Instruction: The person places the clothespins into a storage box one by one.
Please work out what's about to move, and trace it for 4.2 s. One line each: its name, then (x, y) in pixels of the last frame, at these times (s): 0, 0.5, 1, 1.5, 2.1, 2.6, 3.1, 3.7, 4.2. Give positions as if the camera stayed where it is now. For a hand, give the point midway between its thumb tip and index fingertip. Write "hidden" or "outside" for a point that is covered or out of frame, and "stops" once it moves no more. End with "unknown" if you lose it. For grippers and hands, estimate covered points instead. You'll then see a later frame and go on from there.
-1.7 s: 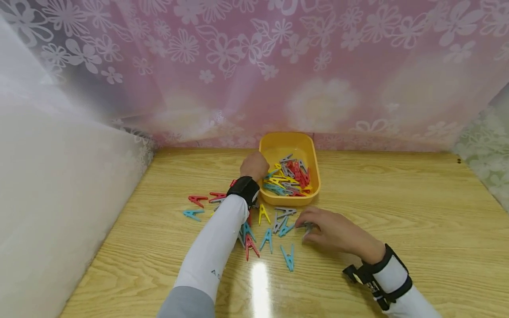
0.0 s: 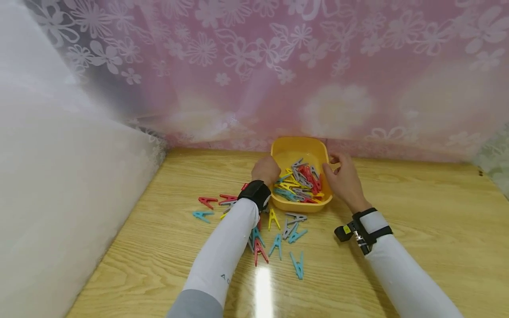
red clothespin: (207, 202) (207, 202) (207, 202) (207, 202) (207, 202) (208, 200) (211, 199) (220, 183) (272, 159)
left hand: (279, 171) (279, 169) (279, 170) (253, 160) (214, 194) (215, 203) (221, 205) (231, 187) (280, 164)

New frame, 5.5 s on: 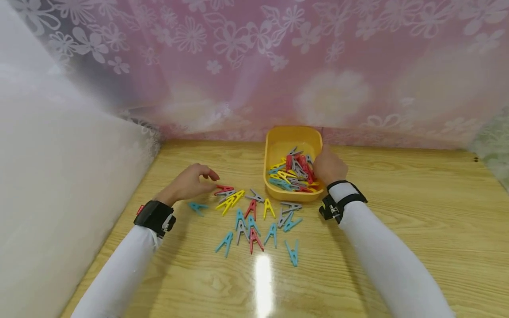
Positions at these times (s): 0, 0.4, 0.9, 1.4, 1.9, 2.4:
blue clothespin: (198, 208) (198, 208) (199, 207) (206, 194) (259, 155) hidden
left hand: (221, 182) (210, 206) (211, 212) (218, 196) (269, 157) unknown

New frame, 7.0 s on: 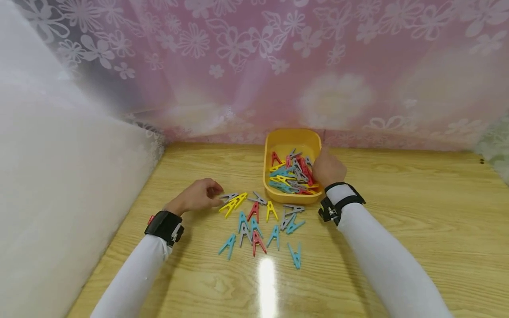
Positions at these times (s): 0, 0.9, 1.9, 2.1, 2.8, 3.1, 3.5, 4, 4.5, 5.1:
yellow clothespin: (228, 208) (228, 208) (228, 208) (228, 208) (228, 208) (228, 207) (226, 201) (273, 158) (306, 151) (306, 151)
left hand: (228, 198) (227, 190) (277, 152) (269, 156) (229, 213) (228, 214) (226, 205) (270, 163) (283, 155) (249, 176)

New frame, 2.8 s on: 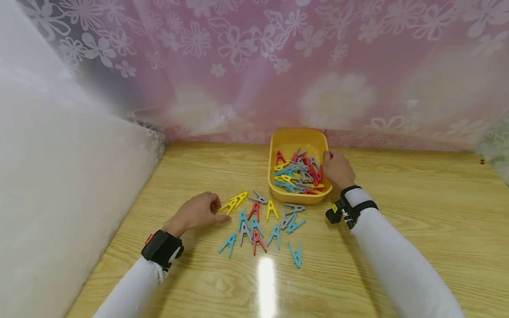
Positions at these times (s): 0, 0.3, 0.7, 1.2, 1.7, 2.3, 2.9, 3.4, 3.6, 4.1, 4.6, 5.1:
yellow clothespin: (228, 207) (228, 206) (226, 201) (273, 158) (307, 151) (307, 151) (307, 151) (307, 151) (307, 151) hidden hidden hidden
yellow clothespin: (239, 199) (239, 199) (239, 199) (239, 199) (239, 199) (239, 199) (239, 197) (248, 168) (265, 159) (308, 156) hidden hidden
left hand: (229, 213) (228, 214) (227, 205) (271, 164) (284, 155) (250, 176) (237, 203) (249, 176) (264, 166) (292, 153) (266, 163) (256, 194)

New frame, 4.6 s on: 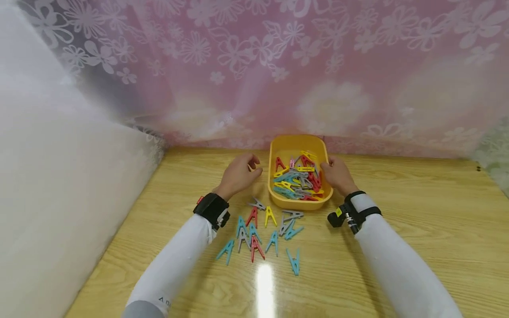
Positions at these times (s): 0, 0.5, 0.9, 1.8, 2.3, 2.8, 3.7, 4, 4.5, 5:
gray clothespin: (258, 205) (258, 205) (256, 204) (289, 167) hidden hidden hidden hidden hidden hidden
blue clothespin: (227, 250) (227, 250) (227, 250) (227, 250) (227, 250) (227, 250) (227, 248) (228, 233) (277, 173) hidden
left hand: (264, 168) (254, 200) (253, 202) (288, 165) (275, 165) (240, 191) (229, 258) (231, 241) (277, 182) (287, 166)

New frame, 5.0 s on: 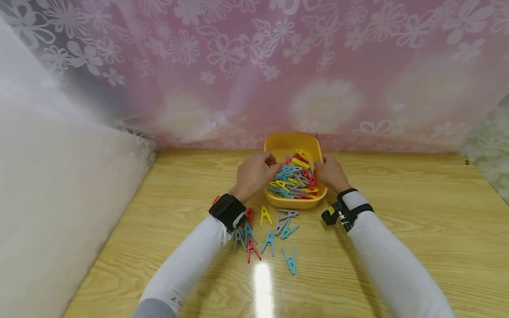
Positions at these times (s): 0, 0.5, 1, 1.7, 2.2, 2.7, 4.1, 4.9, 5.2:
blue clothespin: (236, 226) (236, 226) (236, 226) (236, 225) (235, 216) (264, 163) hidden hidden hidden
left hand: (281, 165) (250, 186) (236, 229) (238, 235) (237, 225) (263, 174) (233, 237) (236, 250) (237, 251)

